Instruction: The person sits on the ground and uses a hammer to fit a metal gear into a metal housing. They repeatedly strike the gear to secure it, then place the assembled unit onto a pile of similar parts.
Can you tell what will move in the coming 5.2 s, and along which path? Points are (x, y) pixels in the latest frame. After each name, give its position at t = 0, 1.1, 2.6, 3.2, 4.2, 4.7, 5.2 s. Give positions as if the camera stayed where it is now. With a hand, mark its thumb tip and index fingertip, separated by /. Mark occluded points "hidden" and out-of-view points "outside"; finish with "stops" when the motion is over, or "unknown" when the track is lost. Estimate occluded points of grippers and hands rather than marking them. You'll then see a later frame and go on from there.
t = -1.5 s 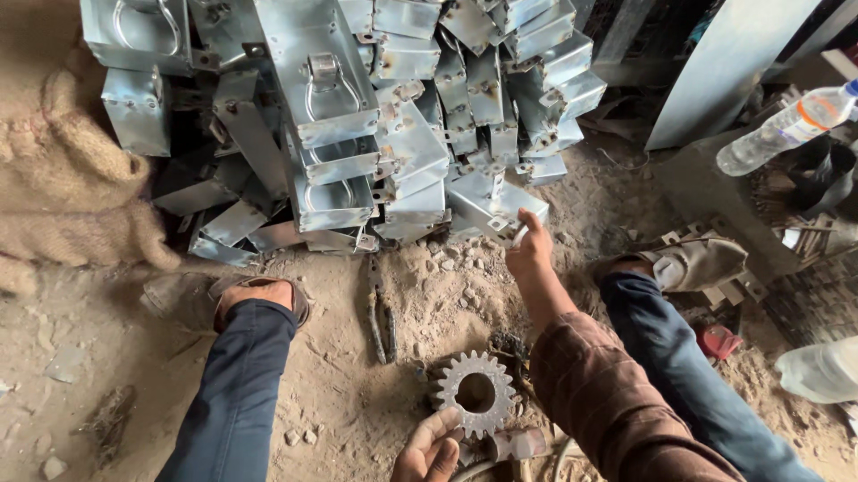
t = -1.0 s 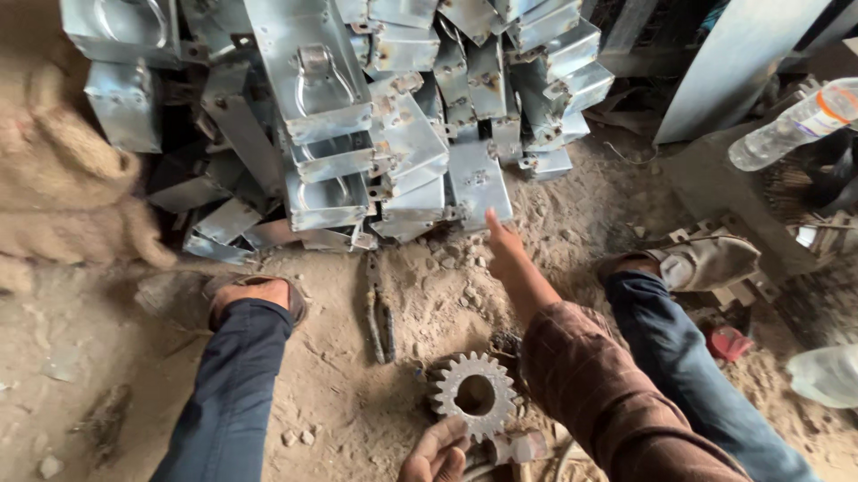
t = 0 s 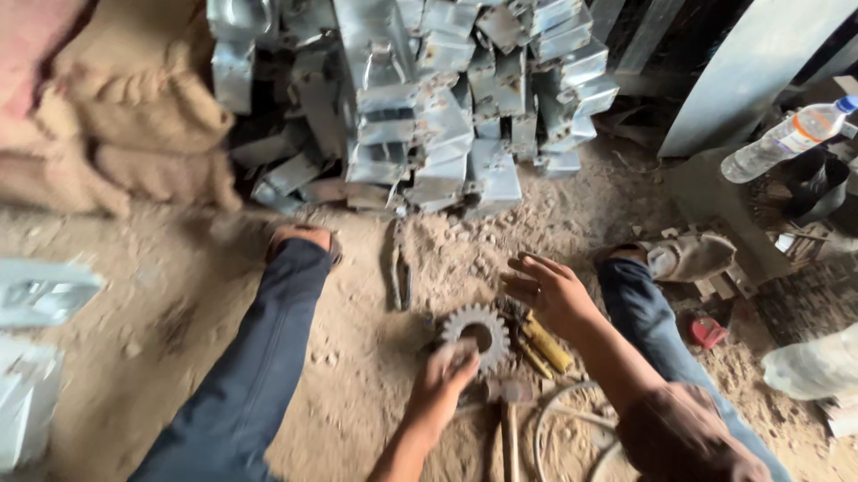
galvanized sheet-metal box with ring handle: hidden outside outside (442, 324) (483, 341) stops
left hand: (476, 362)/(474, 348) (85, 467)/(56, 450) outside (435, 352)/(435, 342) (405, 291)/(403, 289) (362, 323)/(361, 325) (351, 330)/(355, 324)
right hand: (533, 263)/(520, 257) (491, 406)/(484, 380) (494, 451)/(485, 420) (548, 407)/(543, 385) outside outside outside

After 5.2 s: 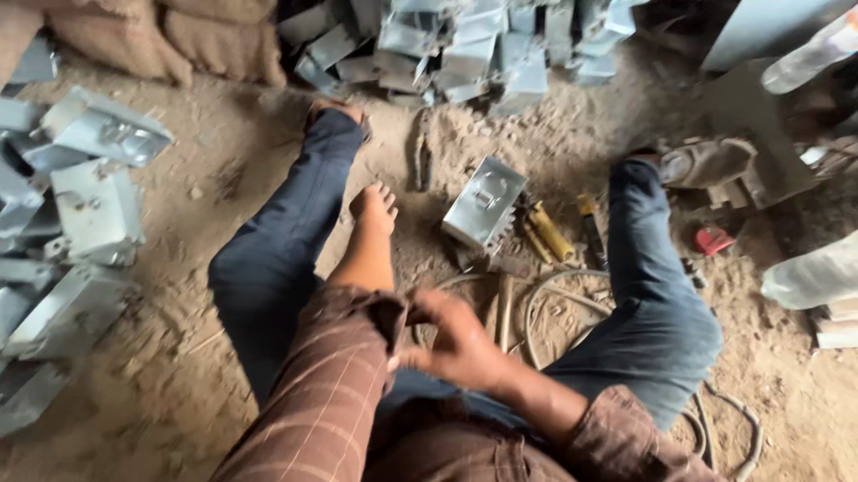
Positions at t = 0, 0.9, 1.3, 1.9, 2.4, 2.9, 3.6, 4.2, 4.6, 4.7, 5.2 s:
galvanized sheet-metal box with ring handle: (484, 202) (484, 202) (484, 202) (484, 202) (480, 183) (484, 172) (473, 196) (479, 192) (479, 186) (483, 192) (484, 193)
wooden-handled hammer: (508, 268) (508, 268) (508, 268) (508, 268) (503, 249) (508, 250) (606, 180) (618, 196) (548, 181) (555, 182) (546, 178)
left hand: (376, 183)/(380, 181) (401, 198)/(401, 196) (409, 209)/(410, 204) (429, 217)/(426, 220) (463, 208)/(455, 217) (459, 185)/(448, 190) (477, 227)/(480, 183) (456, 188)/(485, 172) (468, 191)/(488, 170) stops
right hand: (393, 356)/(397, 327) (414, 364)/(387, 326) (384, 408)/(345, 406) (412, 376)/(342, 357) (491, 278)/(511, 268) (503, 281)/(516, 283) (562, 219)/(557, 221) (581, 223)/(565, 233) (541, 213)/(538, 226) (540, 208)/(535, 224) (535, 205)/(537, 224)

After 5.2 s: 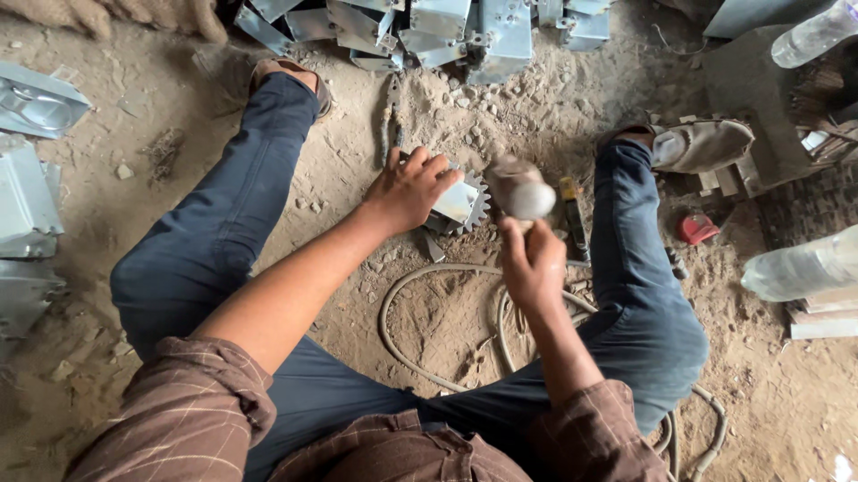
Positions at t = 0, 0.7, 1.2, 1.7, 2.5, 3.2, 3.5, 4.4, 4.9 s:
galvanized sheet-metal box with ring handle: (448, 198) (446, 200) (446, 195) (448, 195) (450, 199) (452, 192) (446, 198) (490, 185) (484, 187)
wooden-handled hammer: (519, 189) (498, 193) (504, 187) (512, 195) (493, 213) (490, 216) (497, 221) (586, 210) (510, 179)
left hand: (433, 188)/(454, 172) (426, 186)/(453, 171) (424, 185)/(454, 171) (428, 181)/(457, 167) (427, 181)/(460, 167) (450, 213)/(454, 145) (439, 210)/(418, 170) (469, 190)/(467, 176) (473, 191)/(467, 172)
right hand: (505, 220)/(508, 239) (497, 222)/(507, 249) (502, 221)/(503, 243) (508, 230)/(501, 248) (489, 241)/(495, 257) (486, 247)/(496, 258) (491, 247)/(498, 253) (554, 246)/(545, 250) (494, 211)/(495, 243)

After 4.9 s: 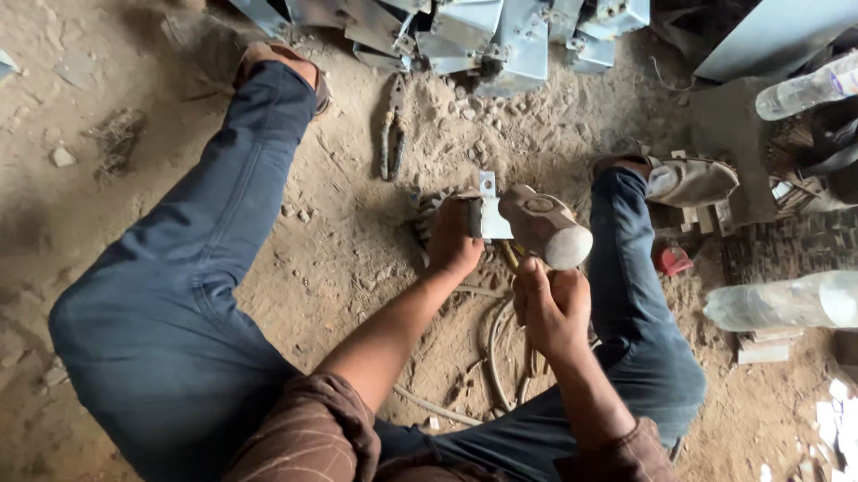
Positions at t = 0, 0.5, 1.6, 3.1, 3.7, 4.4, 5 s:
galvanized sheet-metal box with ring handle: (492, 217) (490, 215) (494, 213) (445, 211) (443, 208) (438, 206) (437, 215)
wooden-handled hammer: (544, 225) (517, 208) (529, 178) (566, 268) (530, 239) (518, 242) (528, 236)
left hand: (477, 217)/(474, 197) (482, 213)/(479, 197) (483, 212)/(478, 195) (462, 207)/(471, 192) (464, 208)/(470, 193) (462, 210)/(468, 197) (457, 215)/(463, 204)
right hand: (523, 257)/(518, 290) (511, 235)/(508, 252) (512, 214)/(512, 230) (542, 285)/(537, 289) (524, 262)/(512, 276) (512, 268)/(503, 284) (516, 252)/(510, 274)

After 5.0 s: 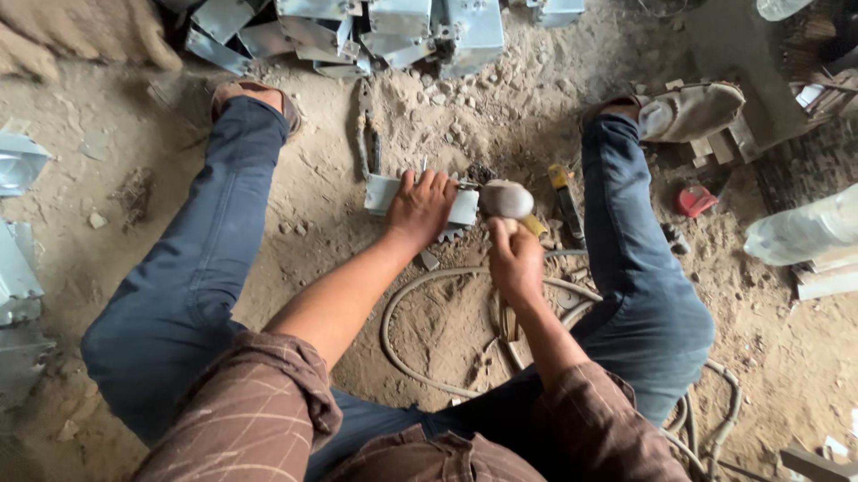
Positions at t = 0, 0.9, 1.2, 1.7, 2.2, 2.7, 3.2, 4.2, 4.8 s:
galvanized sheet-metal box with ring handle: (421, 199) (418, 198) (420, 200) (421, 206) (420, 198) (419, 201) (417, 201) (403, 182) (412, 204)
wooden-handled hammer: (505, 201) (500, 194) (497, 205) (518, 198) (504, 210) (521, 211) (541, 209) (529, 202) (519, 206)
left hand: (439, 196)/(444, 184) (438, 194)/(441, 183) (439, 193)/(441, 185) (436, 197)/(444, 182) (435, 193)/(441, 180) (430, 226)/(455, 169) (421, 201)/(380, 148) (427, 148)/(414, 161) (437, 173)/(423, 191)
right hand: (495, 219)/(498, 241) (495, 222)/(491, 244) (492, 225)/(493, 248) (504, 213)/(495, 233) (494, 232)/(492, 255) (513, 234)/(507, 257) (526, 232)/(522, 255) (517, 229)/(513, 254) (518, 228)/(508, 257)

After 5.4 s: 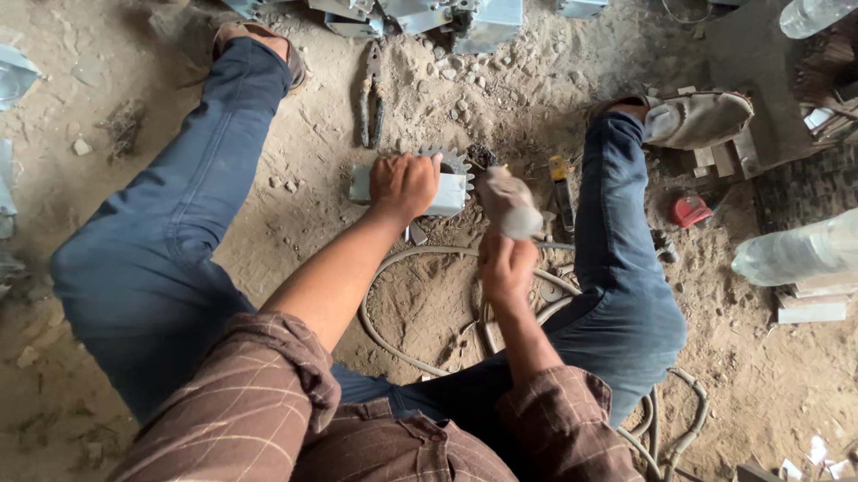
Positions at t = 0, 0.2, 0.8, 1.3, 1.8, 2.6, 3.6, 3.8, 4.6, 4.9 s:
galvanized sheet-metal box with ring handle: (408, 189) (403, 191) (405, 192) (408, 192) (407, 191) (405, 189) (427, 141) (432, 150) (452, 155) (445, 153)
wooden-handled hammer: (508, 202) (486, 200) (481, 187) (492, 169) (511, 176) (506, 173) (525, 169) (518, 178) stops
left hand: (431, 166)/(417, 185) (431, 164)/(416, 185) (431, 172)/(420, 183) (431, 176)/(417, 186) (429, 180)/(415, 186) (438, 210)/(432, 173) (445, 177)/(438, 163) (450, 181)/(441, 169) (457, 186)/(450, 184) (450, 196)/(445, 200)
right hand: (498, 222)/(481, 238) (491, 220)/(478, 241) (488, 203)/(474, 225) (492, 188)/(477, 217) (506, 193)/(485, 221) (499, 193)/(486, 224) (520, 193)/(503, 224) (513, 197)/(500, 229) (513, 200)/(498, 226) (513, 205)/(497, 227)

